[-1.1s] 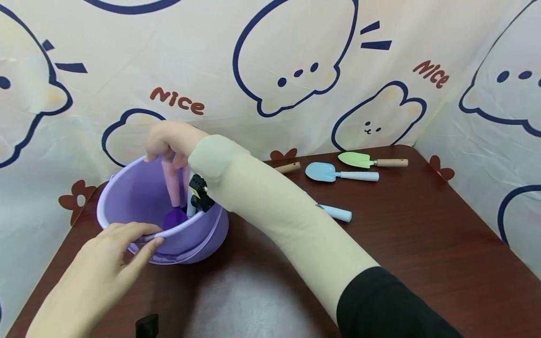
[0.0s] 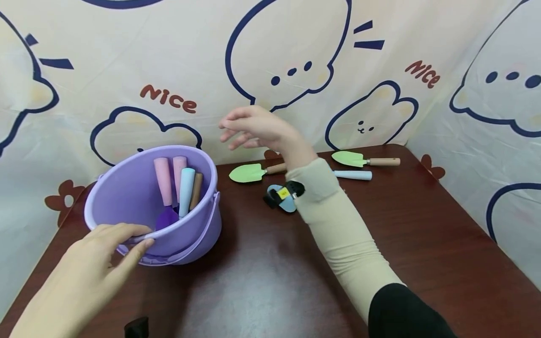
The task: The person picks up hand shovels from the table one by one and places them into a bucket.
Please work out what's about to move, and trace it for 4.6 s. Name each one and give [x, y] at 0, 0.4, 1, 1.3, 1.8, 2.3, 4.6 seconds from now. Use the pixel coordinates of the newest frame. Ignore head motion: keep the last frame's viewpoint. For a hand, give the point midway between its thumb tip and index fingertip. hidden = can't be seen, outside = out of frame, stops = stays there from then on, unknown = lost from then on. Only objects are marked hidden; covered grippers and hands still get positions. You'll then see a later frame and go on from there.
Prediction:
right hand: [215, 125] [285, 131] [363, 129] [381, 136] [406, 141] [415, 156] unknown

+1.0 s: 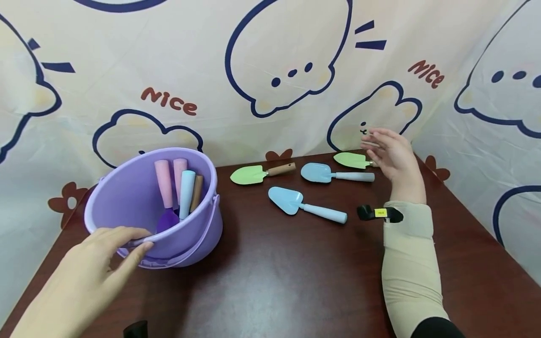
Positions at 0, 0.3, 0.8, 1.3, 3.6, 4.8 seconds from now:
green shovel with wooden handle: [367, 162] [367, 162] [367, 162] [367, 162] hidden [376, 155]
right hand: [365, 131] [384, 138] [409, 142] [419, 157] unknown

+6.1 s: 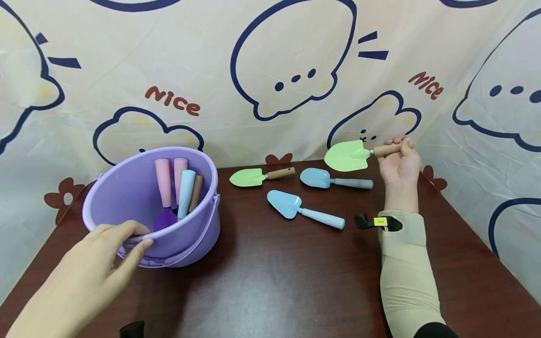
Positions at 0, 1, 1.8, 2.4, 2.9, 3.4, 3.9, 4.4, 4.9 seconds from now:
green shovel with wooden handle: [369, 153] [349, 148] [318, 155] [281, 153] [258, 140] [223, 139] [187, 133] [161, 137] [152, 144]
right hand: [400, 137] [383, 122] [348, 120] [308, 113] [280, 95] [237, 85] [186, 76] [142, 82] [127, 95]

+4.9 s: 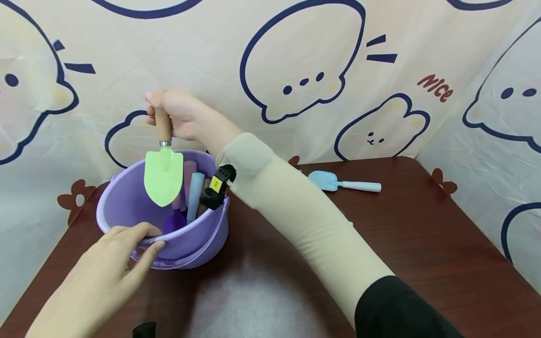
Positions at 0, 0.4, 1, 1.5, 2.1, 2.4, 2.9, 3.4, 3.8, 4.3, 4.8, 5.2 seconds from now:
green shovel with wooden handle: [165, 147] [158, 163] [166, 187] [171, 197] [180, 216] stops
right hand: [140, 99] [121, 121] [128, 162] [145, 171] [141, 158] [155, 131] [266, 117] [354, 146] [361, 161] [342, 191] [330, 211] [325, 221]

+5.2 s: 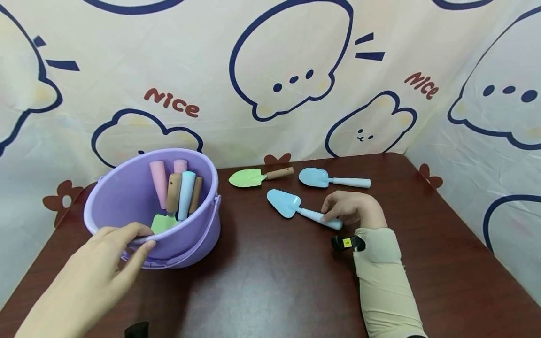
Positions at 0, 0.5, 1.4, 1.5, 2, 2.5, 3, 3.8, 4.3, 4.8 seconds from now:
light blue pointed trowel: [300, 210] [304, 210] [303, 210] [302, 210] [300, 213] [298, 211] [292, 205] [283, 201] [274, 199] [260, 196]
right hand: [316, 218] [315, 220] [304, 223] [304, 222] [301, 219] [298, 216] [294, 208] [289, 204] [285, 201] [273, 200]

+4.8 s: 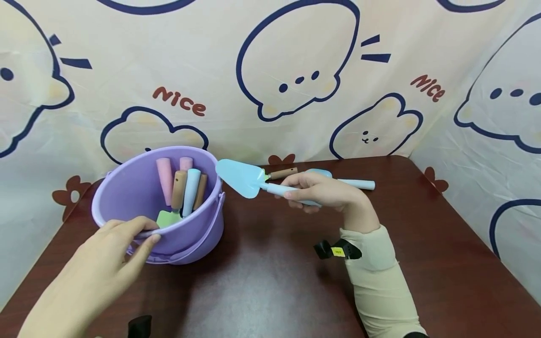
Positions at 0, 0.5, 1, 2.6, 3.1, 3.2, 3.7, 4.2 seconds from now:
light blue pointed trowel: [265, 186] [240, 177] [215, 166] [161, 192] [167, 194] [167, 194] [165, 211] [166, 212]
right hand: [277, 198] [258, 186] [230, 168] [162, 188] [163, 184] [162, 183] [150, 178] [150, 156]

